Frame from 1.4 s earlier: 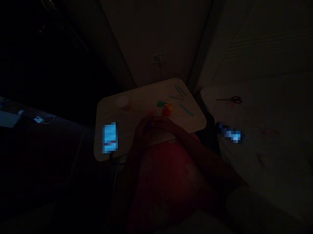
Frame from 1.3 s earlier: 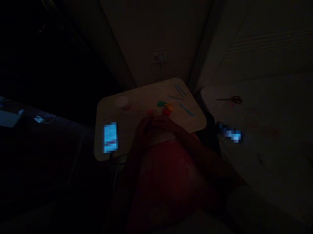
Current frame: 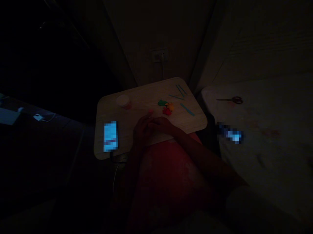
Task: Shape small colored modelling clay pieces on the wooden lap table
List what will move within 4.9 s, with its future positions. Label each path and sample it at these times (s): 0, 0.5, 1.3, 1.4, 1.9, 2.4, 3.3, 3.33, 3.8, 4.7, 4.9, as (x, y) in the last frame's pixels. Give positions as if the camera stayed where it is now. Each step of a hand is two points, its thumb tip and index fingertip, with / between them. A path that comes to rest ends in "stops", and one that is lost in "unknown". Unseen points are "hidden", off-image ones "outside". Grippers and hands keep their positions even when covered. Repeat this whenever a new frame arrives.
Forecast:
left hand: (152, 125)/(154, 118) (155, 126)/(154, 115) (152, 125)/(152, 121) (150, 124)/(151, 122) (153, 126)/(152, 120) (153, 125)/(150, 117) (151, 125)/(144, 119) (151, 125)/(144, 119) (152, 126)/(148, 118) (153, 125)/(151, 117) (152, 126)/(153, 116)
right hand: (146, 126)/(148, 127) (147, 124)/(150, 126) (149, 121)/(152, 128) (149, 121)/(153, 129) (150, 121)/(150, 127) (151, 118)/(150, 125) (148, 122)/(148, 126) (148, 122)/(148, 126) (150, 119)/(150, 125) (150, 121)/(150, 123) (152, 119)/(155, 125)

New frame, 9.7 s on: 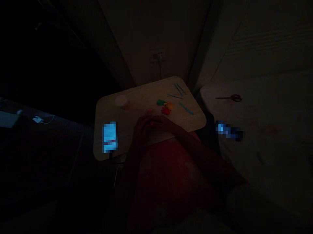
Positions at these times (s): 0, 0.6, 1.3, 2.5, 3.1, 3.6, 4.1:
left hand: (150, 124)/(153, 117) (151, 126)/(150, 114) (156, 127)/(152, 118) (153, 126)/(152, 116) stops
right hand: (149, 124)/(144, 123) (148, 126)/(146, 123) (150, 118)/(150, 124) (148, 126)/(146, 125) (148, 120)/(149, 126) stops

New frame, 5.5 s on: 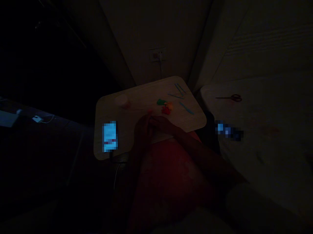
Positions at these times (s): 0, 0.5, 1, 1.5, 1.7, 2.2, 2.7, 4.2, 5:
left hand: (153, 124)/(153, 112) (154, 127)/(154, 116) (156, 128)/(153, 118) (155, 126)/(153, 114) (154, 126)/(152, 116) (153, 125)/(153, 122) (152, 125)/(154, 118) (153, 125)/(153, 120) (151, 125)/(153, 116)
right hand: (148, 121)/(147, 123) (149, 123)/(152, 128) (149, 122)/(148, 125) (149, 121)/(148, 124) (148, 123)/(148, 125) (148, 120)/(148, 127) (146, 125)/(146, 125) (149, 122)/(152, 129) (144, 129)/(149, 127)

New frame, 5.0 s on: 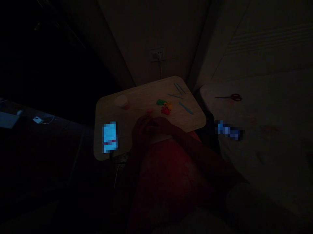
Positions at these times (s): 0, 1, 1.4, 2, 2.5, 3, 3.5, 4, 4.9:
left hand: (151, 126)/(152, 116) (154, 127)/(152, 121) (150, 124)/(150, 120) (154, 127)/(151, 116) (159, 130)/(153, 115) (155, 127)/(153, 121) (153, 126)/(153, 116) (157, 128)/(152, 114) (150, 124)/(152, 119)
right hand: (144, 129)/(148, 127) (147, 123)/(148, 128) (144, 125)/(146, 124) (146, 122)/(147, 125) (147, 124)/(148, 128) (147, 123)/(147, 128) (145, 126)/(150, 129) (147, 125)/(149, 128) (147, 121)/(149, 128)

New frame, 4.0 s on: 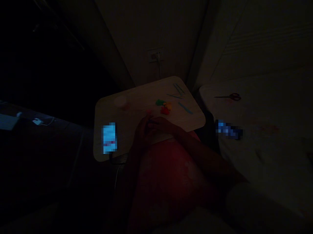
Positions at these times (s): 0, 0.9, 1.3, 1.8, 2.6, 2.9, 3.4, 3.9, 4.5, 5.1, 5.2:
dark purple modelling clay lump: (149, 125) (146, 126) (147, 125) (147, 125) (147, 127) (145, 126) (144, 124) (144, 127) (141, 126) stops
left hand: (156, 128)/(152, 114) (150, 124)/(152, 120) (150, 124)/(152, 114) (154, 127)/(153, 116) (151, 126)/(152, 122) (153, 126)/(150, 116) (151, 126)/(145, 117) (152, 127)/(151, 120) (136, 119)/(141, 122) (136, 121)/(138, 130) (135, 120)/(139, 128)
right hand: (146, 126)/(148, 128) (146, 121)/(148, 129) (144, 126)/(148, 126) (146, 123)/(148, 126) (145, 125)/(148, 129) (146, 122)/(144, 123) (146, 122)/(147, 124) (146, 123)/(146, 126) (149, 119)/(147, 121) (149, 119)/(148, 124) (149, 119)/(148, 124)

